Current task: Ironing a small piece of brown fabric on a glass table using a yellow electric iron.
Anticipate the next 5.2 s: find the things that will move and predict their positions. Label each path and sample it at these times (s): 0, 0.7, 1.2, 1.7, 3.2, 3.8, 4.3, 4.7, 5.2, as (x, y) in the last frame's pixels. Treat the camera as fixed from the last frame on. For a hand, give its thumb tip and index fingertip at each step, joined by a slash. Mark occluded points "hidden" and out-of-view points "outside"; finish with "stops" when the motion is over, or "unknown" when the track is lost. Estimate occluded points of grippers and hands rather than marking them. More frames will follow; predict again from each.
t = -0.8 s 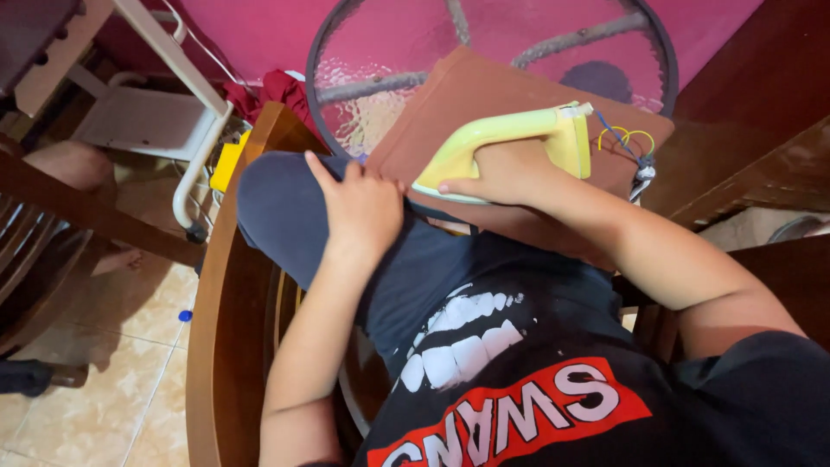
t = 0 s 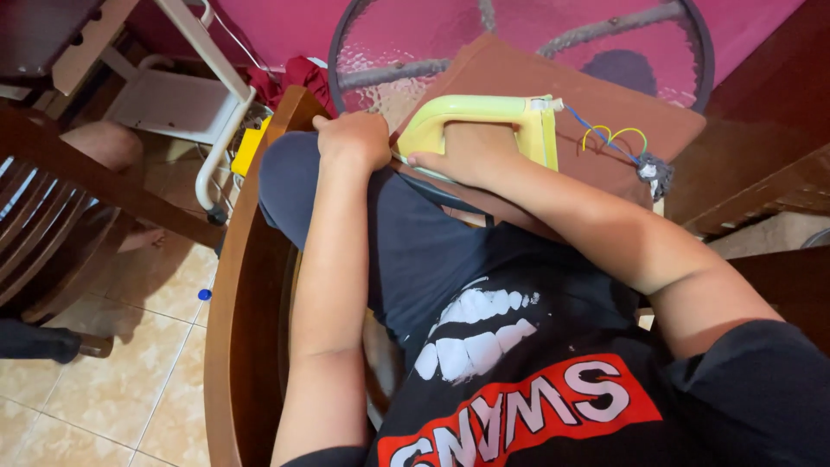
yellow electric iron: (482, 137) (513, 144) (489, 136) (467, 123) (626, 116) (551, 138) (476, 132) (530, 142) (617, 131)
left hand: (373, 145)/(375, 145) (371, 139)/(374, 142) (493, 231)/(489, 195) (483, 224)/(468, 189) (489, 241)/(492, 190) (480, 246)/(473, 197) (477, 240)/(474, 194) (476, 233)/(476, 197) (482, 235)/(480, 196)
right hand: (414, 156)/(441, 139) (444, 178)/(473, 150) (429, 168)/(455, 137) (394, 140)/(434, 123) (580, 183)/(571, 128) (493, 179)/(517, 153) (413, 157)/(444, 129) (466, 173)/(486, 142) (559, 189)/(573, 142)

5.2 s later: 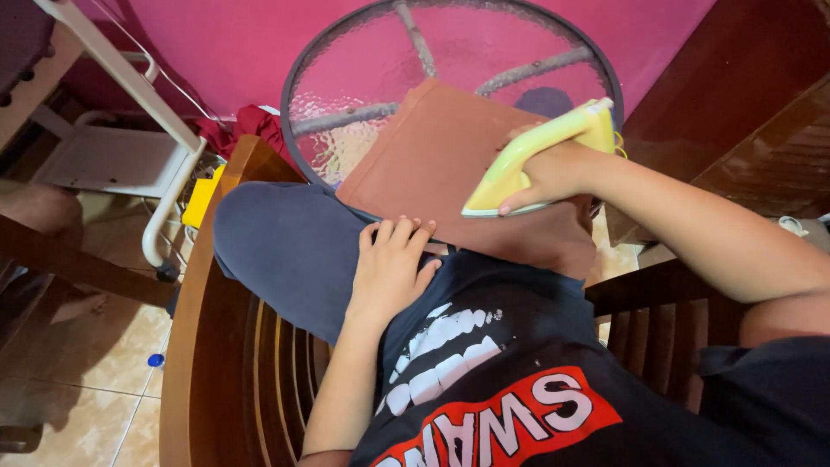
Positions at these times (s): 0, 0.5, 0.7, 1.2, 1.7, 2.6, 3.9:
yellow electric iron: (542, 160) (525, 156) (520, 166) (544, 153) stops
left hand: (436, 264)/(430, 228) (435, 267)/(431, 229) (434, 266)/(430, 228) (434, 264)/(430, 229) (433, 257)/(425, 223) (494, 291)/(485, 296) (493, 290)/(483, 294)
right hand: (500, 215)/(508, 172) (488, 215)/(493, 175) (478, 226)/(495, 185) (514, 217)/(492, 157) (605, 288)/(626, 278) (617, 252)/(643, 250) (596, 265)/(589, 263)

